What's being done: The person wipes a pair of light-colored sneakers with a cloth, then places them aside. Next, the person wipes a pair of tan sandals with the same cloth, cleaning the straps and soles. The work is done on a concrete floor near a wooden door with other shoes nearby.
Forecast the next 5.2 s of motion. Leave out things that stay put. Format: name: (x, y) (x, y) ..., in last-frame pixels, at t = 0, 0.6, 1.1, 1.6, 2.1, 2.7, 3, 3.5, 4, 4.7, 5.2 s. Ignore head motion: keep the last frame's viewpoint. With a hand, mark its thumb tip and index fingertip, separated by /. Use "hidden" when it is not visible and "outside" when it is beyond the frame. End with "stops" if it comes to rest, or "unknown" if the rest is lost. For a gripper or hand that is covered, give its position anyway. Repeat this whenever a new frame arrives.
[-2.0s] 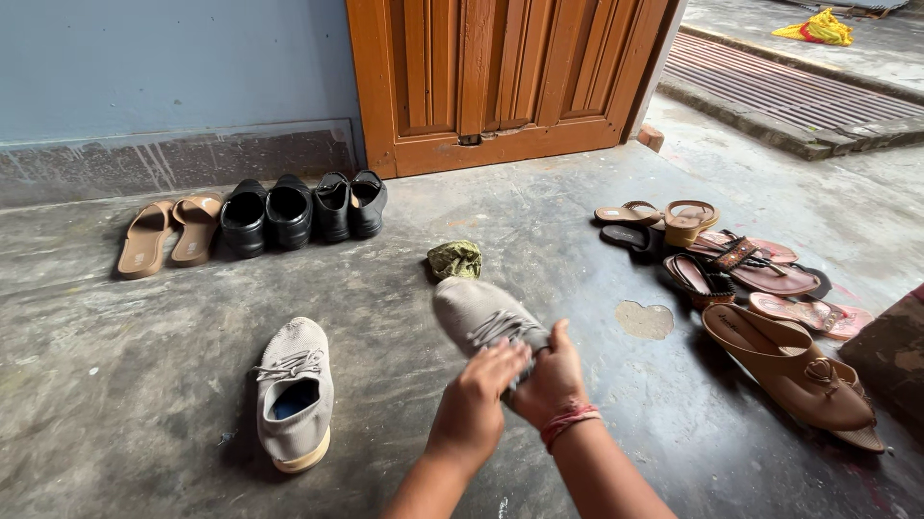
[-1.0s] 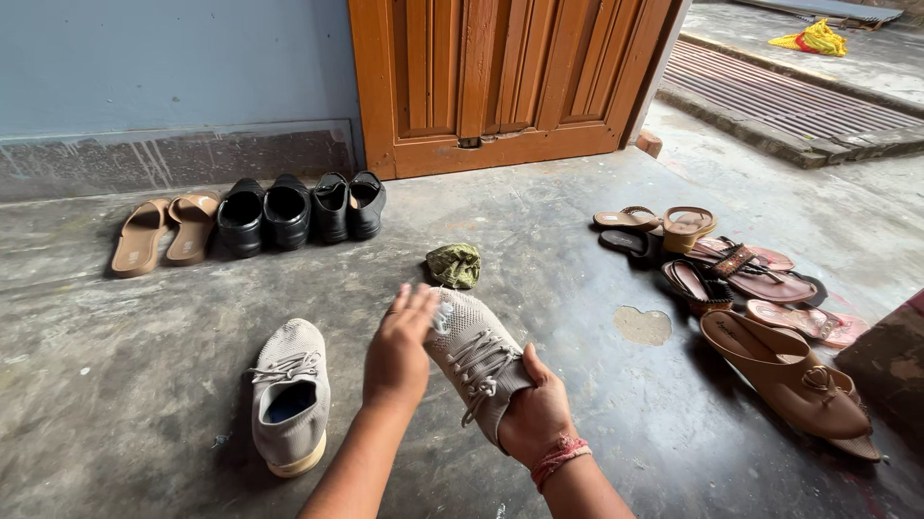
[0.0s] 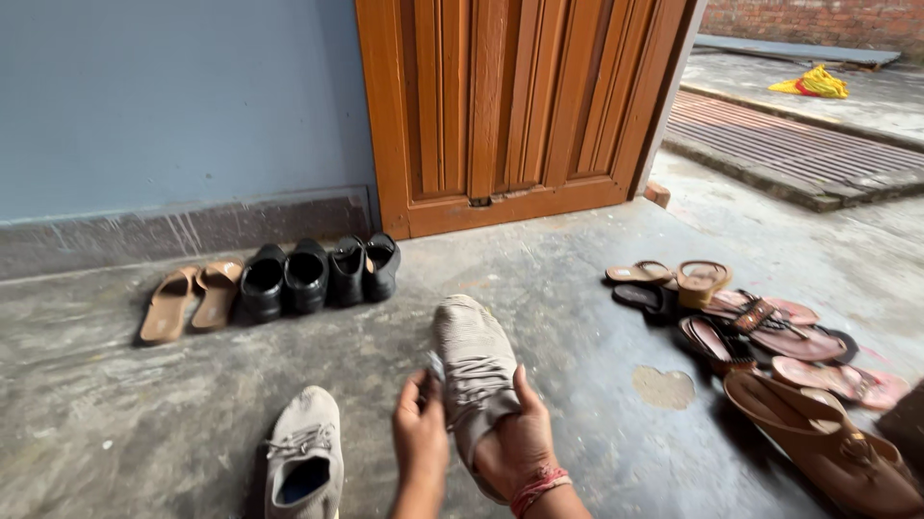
light grey knit sneaker: (478, 386) (461, 333) (482, 330) (459, 330) (440, 423) (469, 468) (460, 471) (464, 476) (460, 473) (455, 490) outside
small white cloth: (435, 368) (414, 347) (449, 295) (424, 303) (424, 430) (435, 499) (428, 473) (421, 505) outside outside (396, 506)
left hand: (435, 378)/(439, 369) (428, 340)/(420, 336) (450, 305)/(445, 290) (428, 308)/(424, 293) (417, 434)/(418, 418) (439, 502)/(440, 484) (429, 481)/(429, 471) (422, 506)/(426, 482) outside/(426, 518) outside (397, 515)/(396, 498)
right hand: (517, 366)/(470, 356) (499, 319)/(443, 313) (542, 316)/(479, 297) (507, 299)/(451, 283) (468, 402)/(427, 403) (460, 447)/(451, 448) outside/(447, 511) (446, 472)/(440, 483) (453, 469)/(441, 473) outside (417, 499)/(409, 517)

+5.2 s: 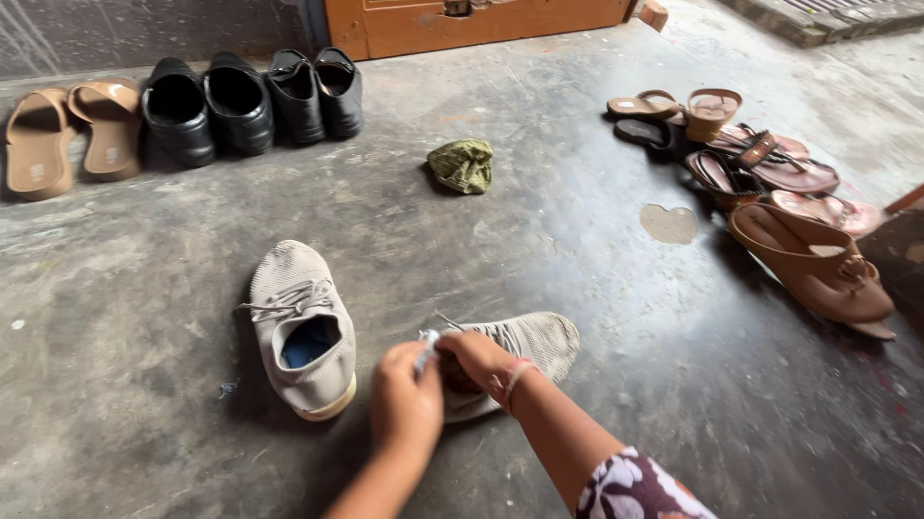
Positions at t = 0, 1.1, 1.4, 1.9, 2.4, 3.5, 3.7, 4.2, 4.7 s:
light grey knit sneaker: (505, 360) (464, 424) (460, 417) (464, 416) (464, 416) (477, 347) (466, 339) (462, 331) (458, 314)
small white cloth: (426, 349) (406, 340) (405, 340) (389, 357) (410, 368) (409, 355) (429, 322) hidden hidden
left hand: (430, 357)/(423, 342) (406, 349)/(406, 332) (395, 361)/(406, 334) (383, 382)/(385, 350) (404, 375)/(407, 355) (400, 354)/(407, 337) (422, 329)/(430, 306) (480, 351)/(479, 353) (478, 371)/(470, 368)
right hand: (438, 341)/(431, 359) (446, 324)/(416, 342) (448, 322)/(413, 342) (428, 344)/(425, 355) (424, 378)/(424, 352) (534, 341)/(537, 355) (497, 349)/(504, 358) (500, 353)/(497, 352) (450, 401)/(509, 323)

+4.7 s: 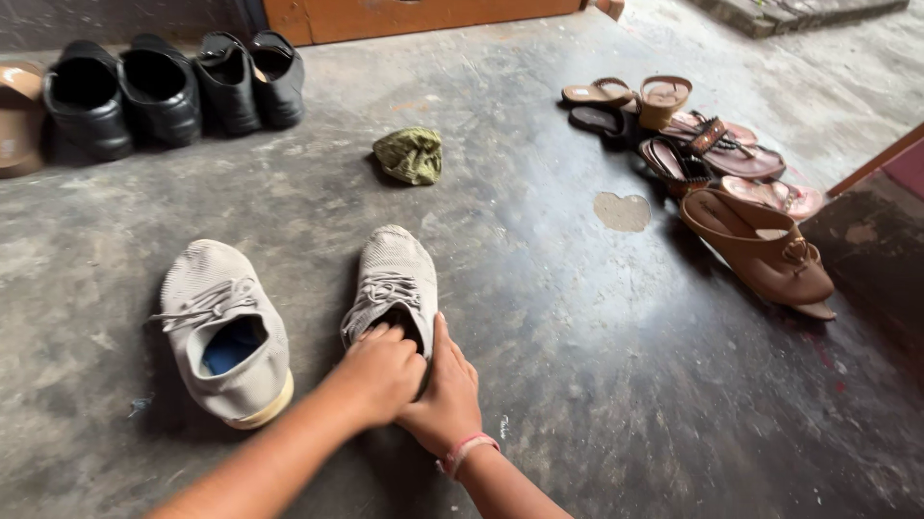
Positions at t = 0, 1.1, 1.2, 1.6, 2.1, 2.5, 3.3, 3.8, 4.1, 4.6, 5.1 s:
light grey knit sneaker: (393, 310) (397, 293) (398, 292) (385, 294) (392, 289) (398, 292) (387, 283) (392, 290) (390, 305) (378, 317) (422, 288)
light grey knit sneaker: (225, 333) (225, 333) (225, 333) (225, 333) (225, 333) (225, 333) (225, 333) (225, 333) (225, 333) (240, 334) (375, 297)
small white cloth: hidden hidden hidden hidden hidden hidden hidden (431, 452) (457, 436) stops
left hand: (416, 368)/(408, 366) (471, 322)/(415, 325) (469, 303)/(424, 327) (445, 284)/(401, 317) (451, 318)/(423, 343) (460, 329)/(411, 344) (463, 326)/(424, 350) (405, 418)/(375, 392) (200, 349)/(119, 408) (240, 366)/(231, 386) (412, 345)/(312, 295)
right hand: (384, 403)/(447, 316) (397, 364)/(441, 296) (390, 369)/(438, 302) (405, 343)/(439, 304) (408, 343)/(434, 307) (391, 368)/(435, 307) (395, 371)/(439, 305) (414, 367)/(441, 292) (463, 372)/(421, 308) (400, 340)/(421, 302) (440, 304)/(415, 286)

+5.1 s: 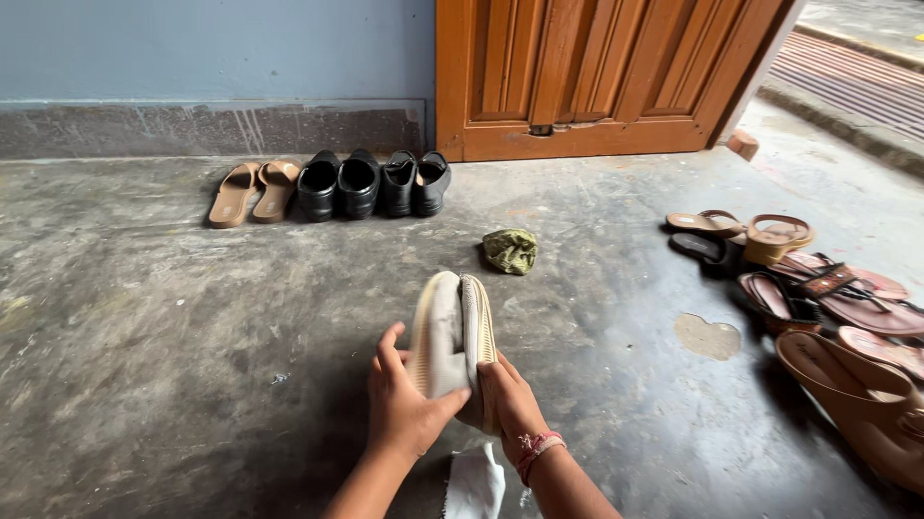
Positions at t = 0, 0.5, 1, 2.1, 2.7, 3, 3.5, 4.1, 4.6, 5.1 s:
light grey knit sneaker: (478, 350) (513, 333) (506, 318) (552, 181) (489, 69) (398, 19) (445, 92) (505, 210) (503, 224) (498, 213)
light grey knit sneaker: (439, 346) (404, 344) (471, 325) (463, 172) (396, 67) (309, 26) (385, 103) (465, 213) (460, 219) (457, 230)
left hand: (456, 390)/(397, 333) (425, 358)/(377, 334) (475, 330)/(463, 326) (457, 156)/(465, 158) (357, 30)/(362, 28) outside (348, 63)/(352, 66) (451, 168)/(444, 167) (466, 181)/(462, 162) (472, 182)/(464, 172)
right hand: (487, 366)/(475, 349) (529, 355)/(542, 333) (530, 337)/(524, 318) (604, 158)/(578, 179) (499, 12)/(485, 31) outside (440, 40)/(438, 59) (507, 176)/(508, 183) (510, 198)/(514, 197) (510, 178)/(517, 176)

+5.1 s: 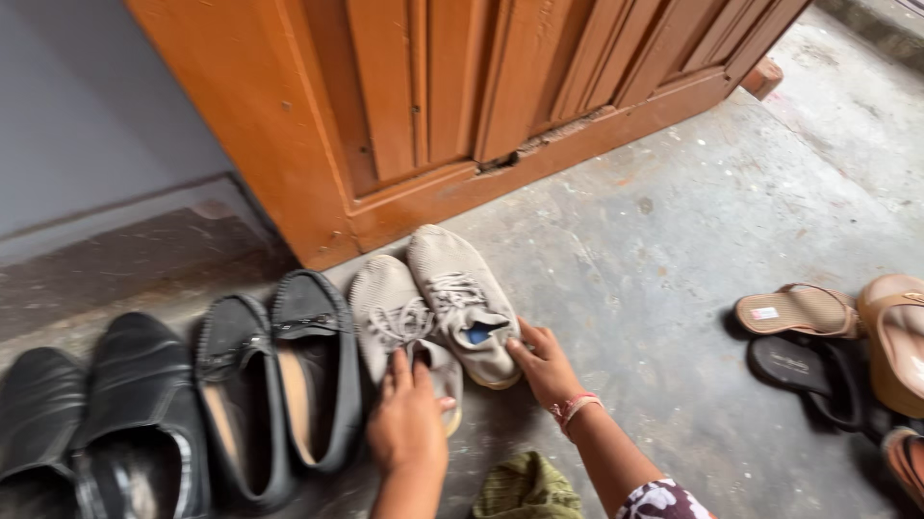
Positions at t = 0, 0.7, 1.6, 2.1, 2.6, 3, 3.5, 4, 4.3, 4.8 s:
light grey knit sneaker: (404, 340) (400, 327) (395, 322) (421, 365) stops
tan wedge sandal with buckle: (898, 343) (898, 343) (898, 343) (898, 343) (898, 343) (893, 346) (873, 467) (879, 514) outside outside
left hand: (445, 396)/(420, 364) (456, 430)/(418, 342) (453, 418)/(415, 348) (676, 479)/(631, 383) (745, 510)/(733, 469) (755, 510)/(745, 467) outside/(821, 499) outside outside outside
right hand: (508, 340)/(512, 313) (493, 394)/(517, 307) (497, 392)/(518, 304) (694, 436)/(699, 368) outside outside outside outside outside outside

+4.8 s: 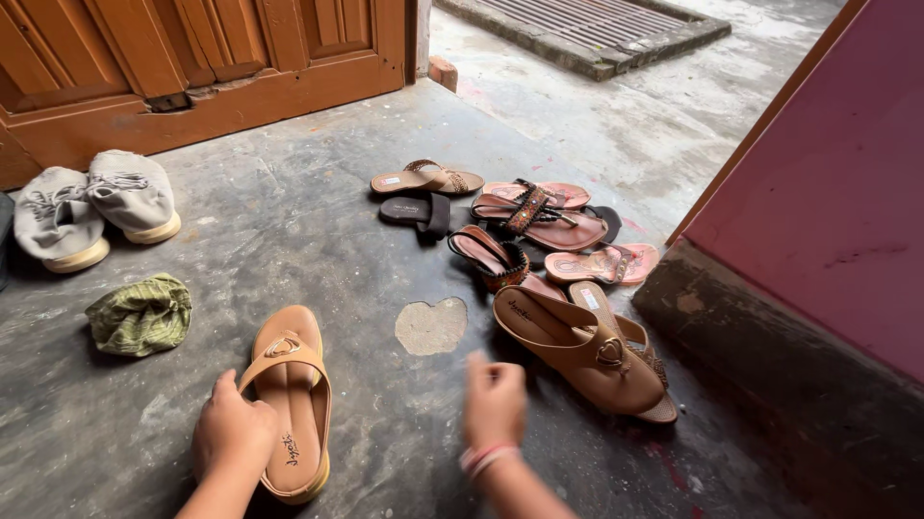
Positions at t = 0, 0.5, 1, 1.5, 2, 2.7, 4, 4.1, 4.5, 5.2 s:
tan wedge sandal with buckle: (289, 401) (217, 437) outside outside outside outside outside outside outside outside
tan wedge sandal with buckle: (580, 349) (476, 320) (296, 427) (269, 460) (276, 449) stops
left hand: (253, 401)/(229, 372) (165, 451)/(151, 430) outside outside (152, 493)/(176, 493) outside outside outside outside outside
right hand: (475, 353)/(486, 373) (470, 342)/(458, 349) (280, 423)/(293, 374) outside/(249, 518) outside/(245, 503) outside outside outside outside outside

